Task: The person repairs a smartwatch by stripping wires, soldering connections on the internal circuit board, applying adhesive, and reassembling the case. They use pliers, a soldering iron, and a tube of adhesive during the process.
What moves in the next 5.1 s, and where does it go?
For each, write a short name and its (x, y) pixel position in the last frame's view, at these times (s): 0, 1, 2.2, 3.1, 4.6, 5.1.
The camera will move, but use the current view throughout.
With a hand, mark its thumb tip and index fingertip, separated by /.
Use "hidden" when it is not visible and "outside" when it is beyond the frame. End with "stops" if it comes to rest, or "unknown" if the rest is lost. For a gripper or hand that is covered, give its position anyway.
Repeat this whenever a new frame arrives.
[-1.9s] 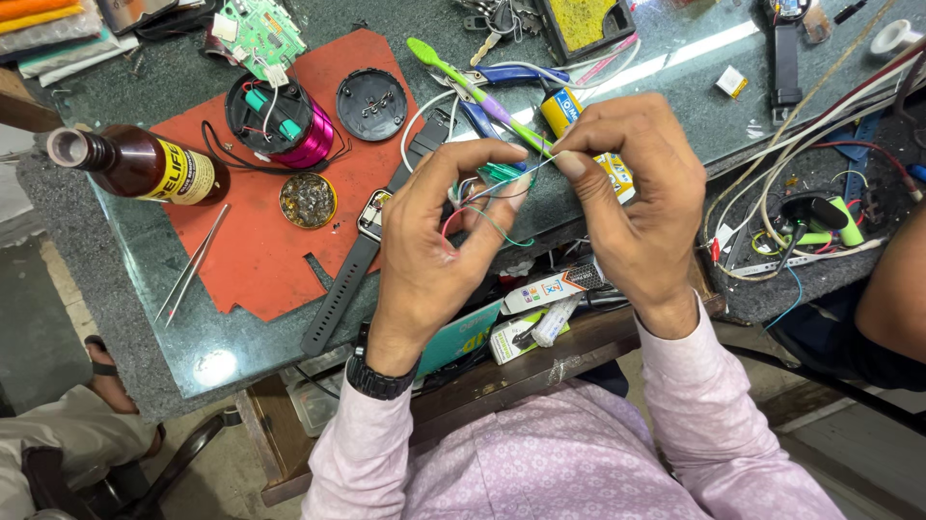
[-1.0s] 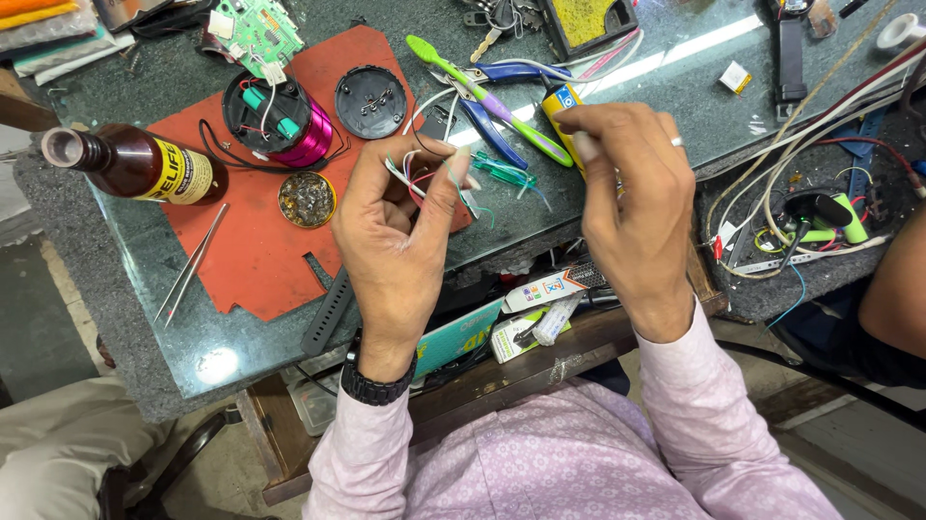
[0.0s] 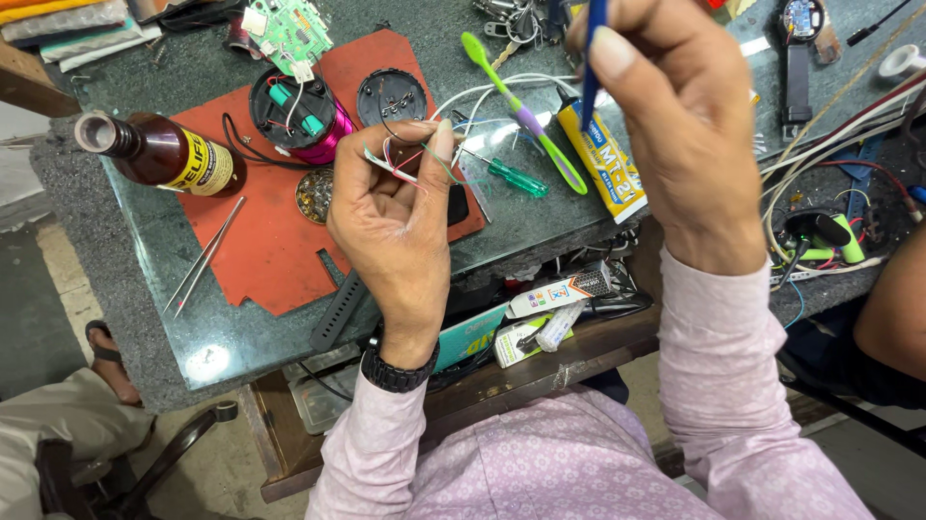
white cable with colored wire ends: (385, 163) (418, 171) (434, 167) (442, 148) hidden hidden
blue-handled cutting pliers: (582, 36) (528, 191) (528, 180) (537, 163) (592, 128) (659, 166)
left hand: (445, 144)/(423, 142) (470, 153)/(443, 140) (484, 151)/(457, 135) (492, 134)/(469, 128) unknown
right hand: (606, 49)/(589, 40) (503, 221)/(503, 174) (510, 215)/(505, 163) (533, 185)/(518, 177) (639, 82)/(561, 153) (633, 171)/(670, 135)

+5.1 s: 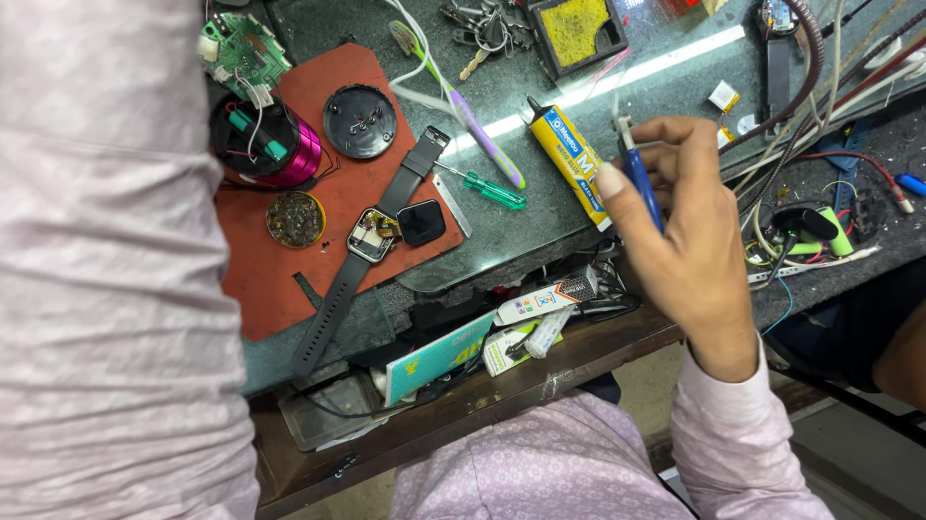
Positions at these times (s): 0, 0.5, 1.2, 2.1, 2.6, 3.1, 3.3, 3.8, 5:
white cable with colored wire ends: hidden hidden (472, 50) (454, 40) stops
blue-handled cutting pliers: (634, 162) (598, 110) (610, 112) stops
small silver battery with yellow tape: (723, 137) (723, 137) (723, 137) (749, 156) (466, 297) (447, 308) (447, 309) (439, 317) (437, 343)
right hand: (606, 170)/(642, 132) (570, 129)/(630, 98) (837, 120)/(849, 117) (728, 166)/(766, 162) (498, 295)/(491, 282) (479, 301)/(473, 293) (480, 300)/(474, 291) (468, 315)/(466, 309) (457, 328)/(459, 322)

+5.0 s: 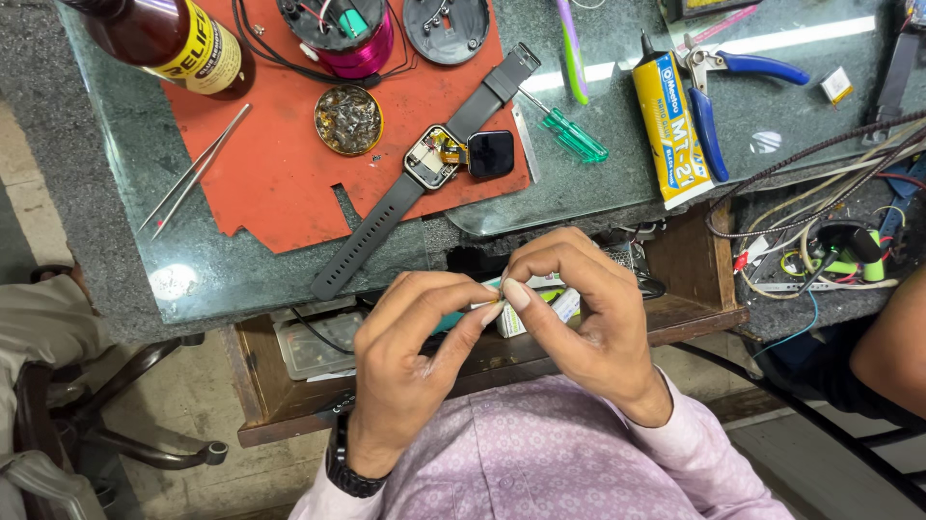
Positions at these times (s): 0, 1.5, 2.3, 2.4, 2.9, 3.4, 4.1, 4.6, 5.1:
small silver battery with yellow tape: (489, 300) (412, 159) (410, 160) (410, 159) (403, 155) (401, 161) (397, 172) (388, 166) (402, 171)
black soldering iron: hidden hidden (493, 175) (497, 176) (541, 151) (620, 129) (567, 135) (496, 146) (513, 183)
left hand: (492, 311)/(484, 292) (415, 191)/(396, 149) (417, 183)/(396, 154) (415, 182)/(394, 153) (410, 193)/(399, 152) (412, 194)/(400, 156) (397, 208)/(385, 171) (396, 186)/(371, 149) (407, 191)/(384, 148)
right hand: (512, 288)/(517, 281) outside (442, 171)/(442, 134) (446, 173)/(448, 134) (499, 124)/(515, 66) (548, 112)/(540, 96) (498, 105)/(481, 74) (496, 128)/(446, 108) (463, 212)/(464, 140)

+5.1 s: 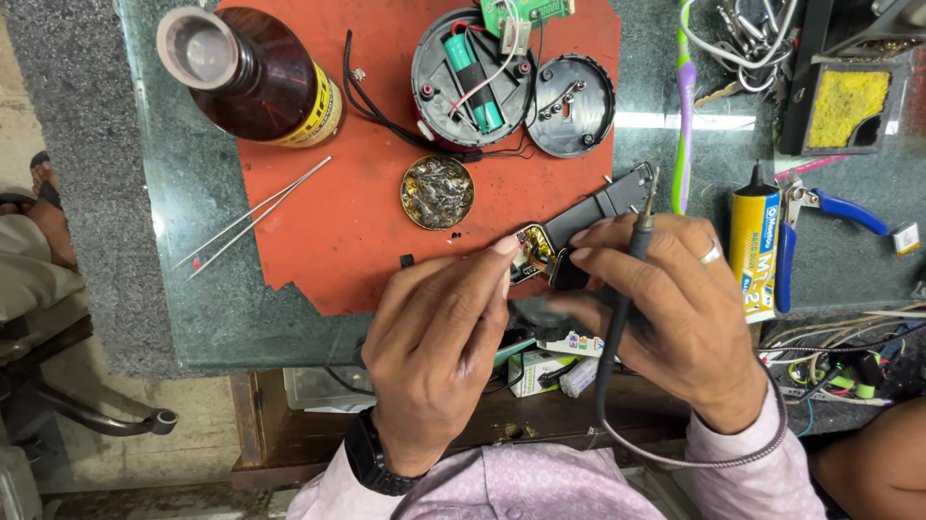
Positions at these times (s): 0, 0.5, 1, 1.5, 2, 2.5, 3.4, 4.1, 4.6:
small silver battery with yellow tape: (509, 267) (516, 259) (513, 250) (509, 245) stops
black soldering iron: (622, 303) (600, 340) (773, 265) (748, 249) (751, 238) (741, 247) (739, 239) (738, 247) (741, 248)
right hand: (549, 306)/(584, 250) (536, 319)/(578, 269) (713, 235)/(685, 198) (642, 225)/(646, 221) (625, 228)/(637, 223) (599, 236)/(613, 232) (615, 214)/(638, 238) (604, 217)/(632, 247) (597, 216)/(625, 245)

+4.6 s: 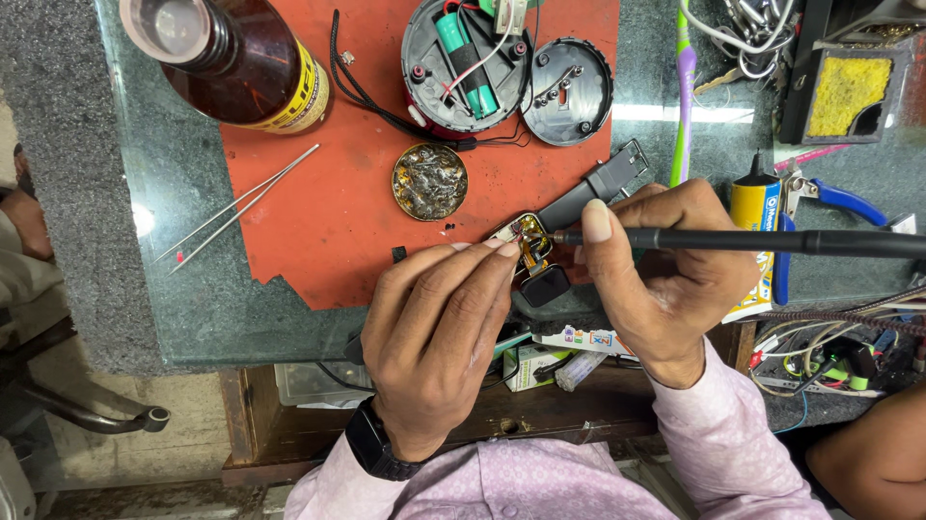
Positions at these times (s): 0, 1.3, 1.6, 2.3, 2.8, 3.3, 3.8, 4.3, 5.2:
black soldering iron: (745, 241) (739, 266) (742, 267) (747, 262) (739, 256) (738, 254) (740, 253) (742, 258) (761, 269)
right hand: (597, 207)/(625, 237) (588, 212)/(620, 237) (613, 214)/(641, 235) (606, 211)/(633, 234) (590, 213)/(620, 233) (589, 210)/(619, 233) (588, 209)/(617, 232) (593, 213)/(621, 235) (614, 212)/(646, 234)

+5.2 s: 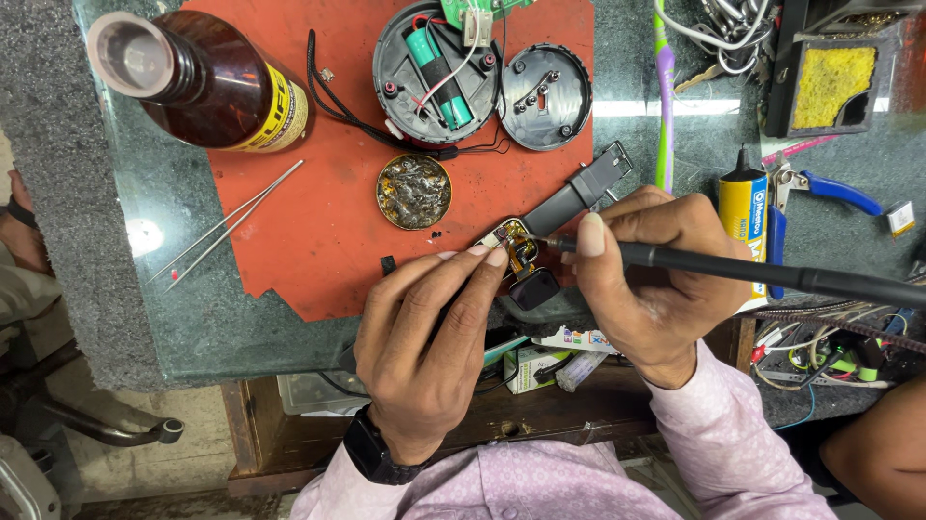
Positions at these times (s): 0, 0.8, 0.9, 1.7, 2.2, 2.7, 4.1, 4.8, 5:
small silver battery with yellow tape: (489, 244) (494, 250) (499, 255) (489, 264) (493, 275) (494, 274) (494, 269) (510, 271) (509, 279)
opened smartwatch with dark strap: (508, 244) (509, 247) (511, 249) (508, 257) (509, 261) (510, 261) (515, 264) (529, 270) (530, 274)
black soldering iron: (738, 269) (754, 259) (759, 253) (775, 268) (783, 278) (782, 276) (839, 304) outside outside
left hand: (488, 278)/(496, 247) (484, 268)/(485, 242) (490, 274)/(488, 241) (507, 295)/(492, 220) (506, 290)/(495, 227) (508, 289)/(500, 228) (512, 289)/(508, 232) (516, 309)/(511, 240) (490, 311)/(487, 255)
right hand: (590, 217)/(624, 238) (626, 206)/(656, 220) (629, 203)/(659, 216) (641, 215)/(662, 223) (686, 230)/(680, 222) (693, 234)/(681, 225) (734, 243)/(722, 220) outside outside

